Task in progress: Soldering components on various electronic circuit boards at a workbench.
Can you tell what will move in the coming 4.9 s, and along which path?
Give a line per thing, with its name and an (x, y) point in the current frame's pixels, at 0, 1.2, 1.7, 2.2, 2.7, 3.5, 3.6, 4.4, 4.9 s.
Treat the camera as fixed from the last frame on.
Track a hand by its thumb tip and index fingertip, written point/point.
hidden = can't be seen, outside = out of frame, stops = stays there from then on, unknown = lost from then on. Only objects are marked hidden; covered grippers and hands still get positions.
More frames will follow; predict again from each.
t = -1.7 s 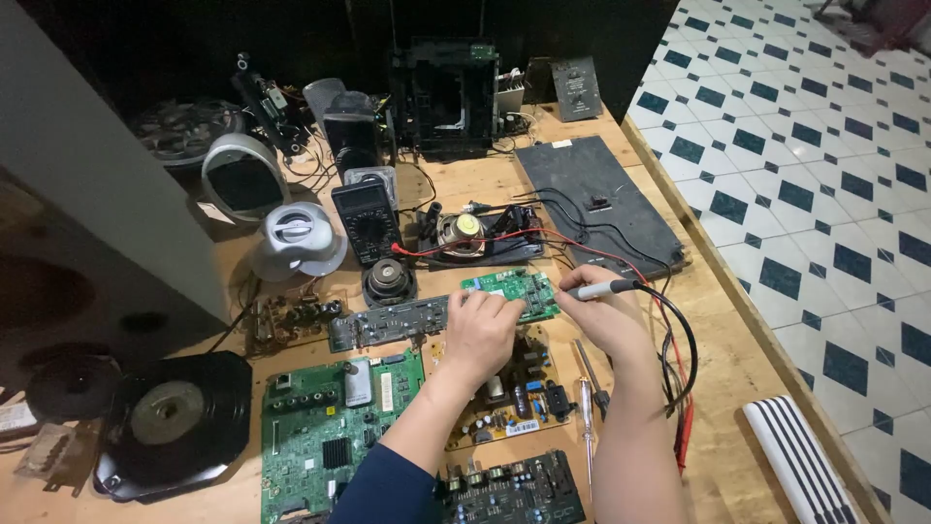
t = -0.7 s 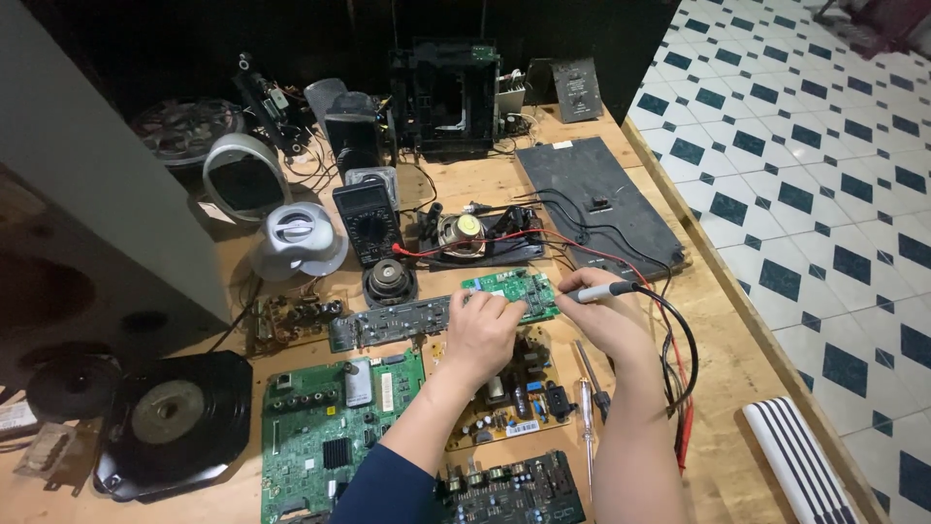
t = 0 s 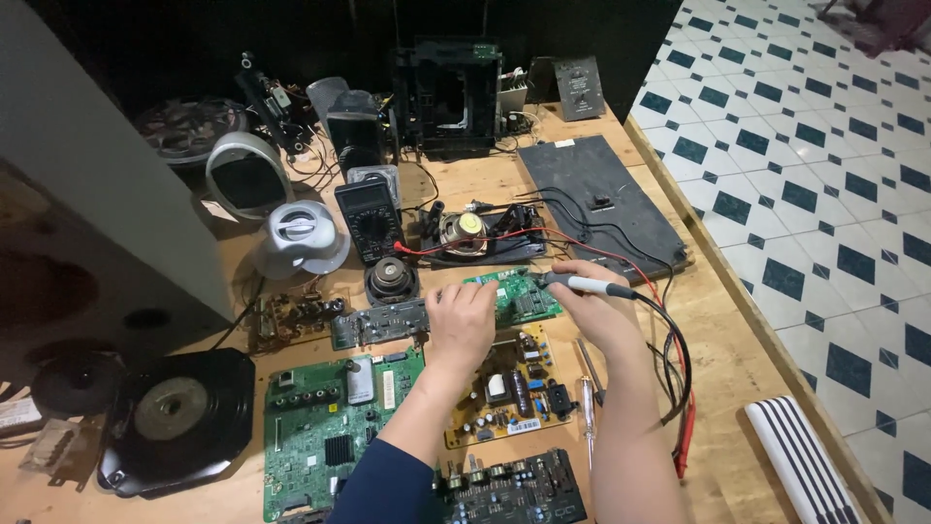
white and gray soldering iron: (586, 285) (578, 290) (568, 288) stops
right hand: (551, 291)/(548, 272) (549, 293)/(543, 276) (537, 292)/(533, 272) (537, 291)/(533, 271) (531, 295)/(526, 275) stops

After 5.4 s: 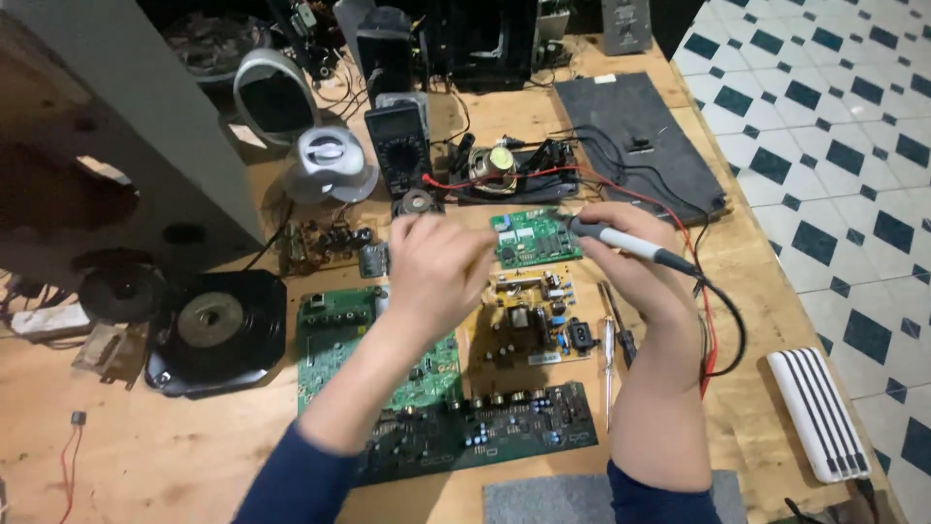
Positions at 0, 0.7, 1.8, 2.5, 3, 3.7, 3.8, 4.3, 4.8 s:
white and gray soldering iron: (627, 243) (662, 347) (718, 482) (667, 483) (657, 479) stops
yellow solder wire spool: (438, 357) outside (439, 480) (462, 461) (471, 469) stops
left hand: (491, 245)/(495, 242) outside/(331, 517) (454, 474)/(454, 458) (479, 451)/(481, 436) (488, 454)/(488, 442) stops
right hand: (586, 247)/(578, 219) (572, 330)/(564, 301) (616, 445)/(635, 446) (574, 437)/(586, 438) (568, 435)/(575, 438) stops

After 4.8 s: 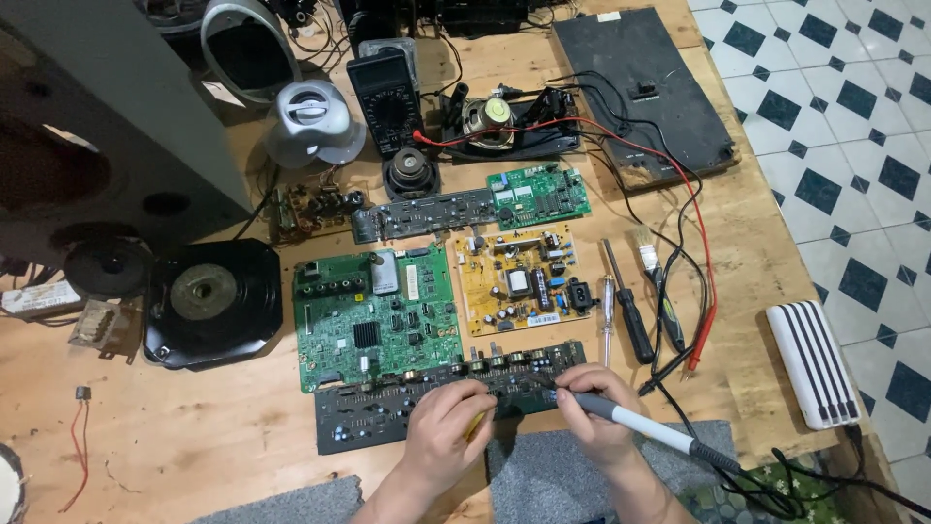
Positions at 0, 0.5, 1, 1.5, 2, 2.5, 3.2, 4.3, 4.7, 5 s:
white and gray soldering iron: (646, 426) (650, 424) (648, 427) (651, 429) (667, 415) (656, 422) (641, 435) (644, 432) stops
right hand: (560, 390)/(570, 391) (563, 387)/(573, 390) (564, 387)/(574, 388) (566, 388)/(576, 391) (564, 388)/(585, 379) (554, 390)/(563, 390) (547, 392)/(556, 394) (550, 390)/(560, 391) stops

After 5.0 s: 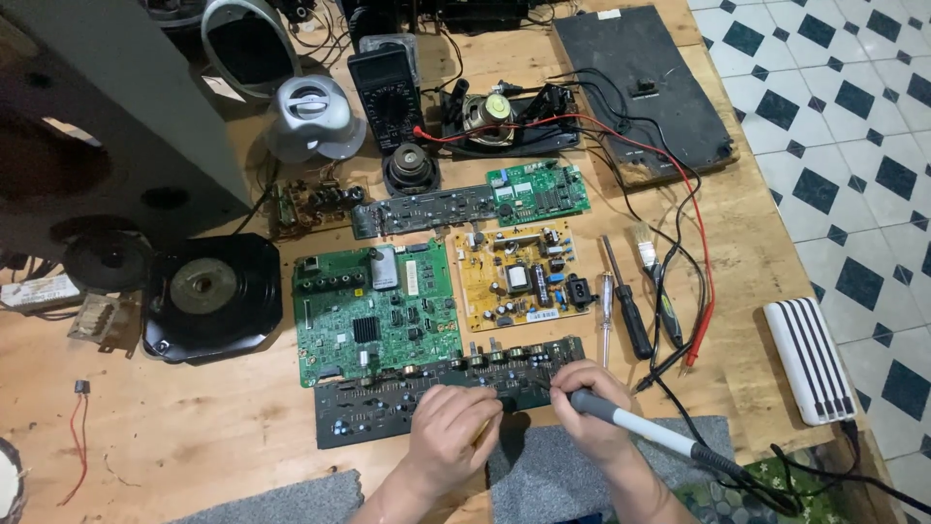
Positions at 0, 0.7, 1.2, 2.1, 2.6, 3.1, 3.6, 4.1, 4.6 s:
white and gray soldering iron: (647, 429) (640, 433) (637, 433) (632, 435) (630, 438) (636, 436) (631, 434) (646, 432) (639, 454)
yellow solder wire spool: (480, 434) (473, 438) (473, 439) (473, 438) (467, 439) (459, 436) (450, 430) (442, 424) (485, 448)
left hand: (503, 411)/(499, 408) (497, 418)/(494, 415) (494, 418)/(492, 416) (492, 417)/(490, 414) (488, 418)/(487, 415) (481, 415)/(479, 413) (491, 424)/(491, 421) (469, 412)/(470, 405) (518, 441)/(518, 433)
right hand: (551, 387)/(562, 392) (542, 396)/(553, 396) (541, 399)/(554, 401) (534, 401)/(545, 401) (531, 401)/(543, 402) (531, 405)/(545, 402) (530, 401)/(543, 401) (542, 398)/(547, 395) (526, 439)/(528, 428)

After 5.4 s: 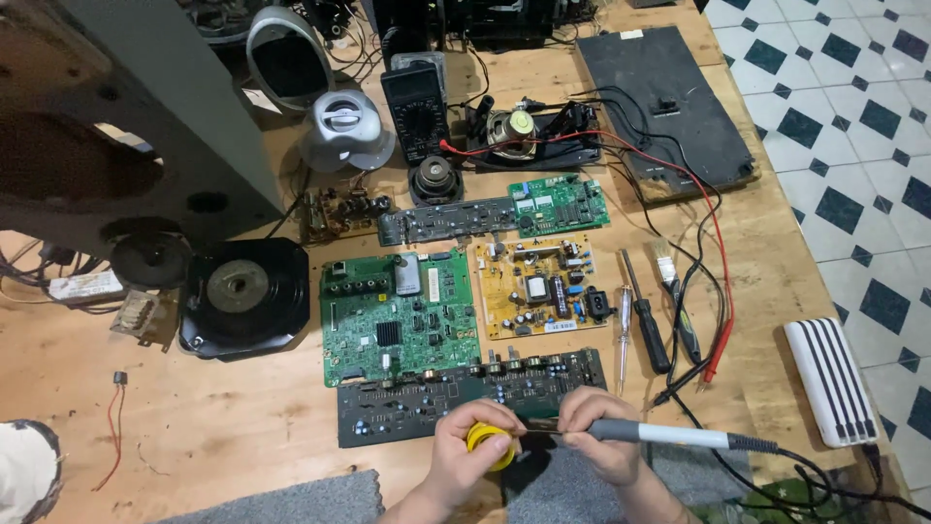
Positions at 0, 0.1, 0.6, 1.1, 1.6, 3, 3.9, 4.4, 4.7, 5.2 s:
white and gray soldering iron: (675, 435) (676, 433) (675, 425) (707, 407) (650, 423) (626, 432) (635, 442) (628, 439) stops
yellow solder wire spool: (492, 445) (488, 444) (482, 430) (462, 418) (445, 434) (459, 452) stops
left hand: (509, 435)/(514, 430) (506, 433)/(511, 427) (501, 423)/(502, 408) (475, 406)/(480, 396) (466, 426)/(473, 419) (480, 440)/(483, 436) stops
right hand: (561, 431)/(569, 436) (561, 432)/(569, 436) (564, 421)/(570, 426) (598, 399)/(603, 407) (549, 401)/(554, 407) (534, 407)/(540, 417) (538, 411)/(544, 419) (534, 412)/(540, 418) stops

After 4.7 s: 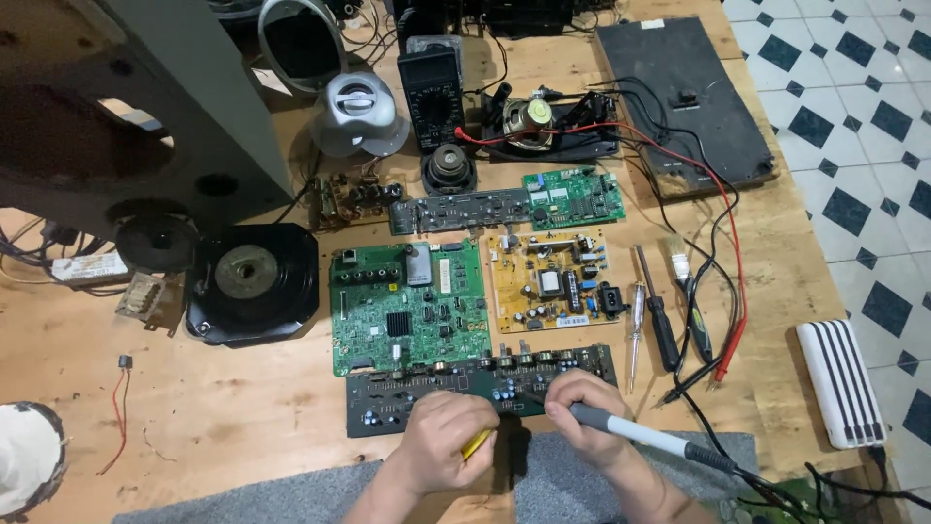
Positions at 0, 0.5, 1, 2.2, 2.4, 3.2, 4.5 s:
yellow solder wire spool: (474, 444) (473, 440) (457, 436) (461, 435) (460, 436) (458, 433) (458, 441)
left hand: (495, 432)/(496, 427) (495, 430)/(494, 423) (478, 430)/(479, 427) (482, 428)/(484, 422) (481, 427)/(484, 423) (479, 425)/(482, 421) (474, 436)/(480, 434)

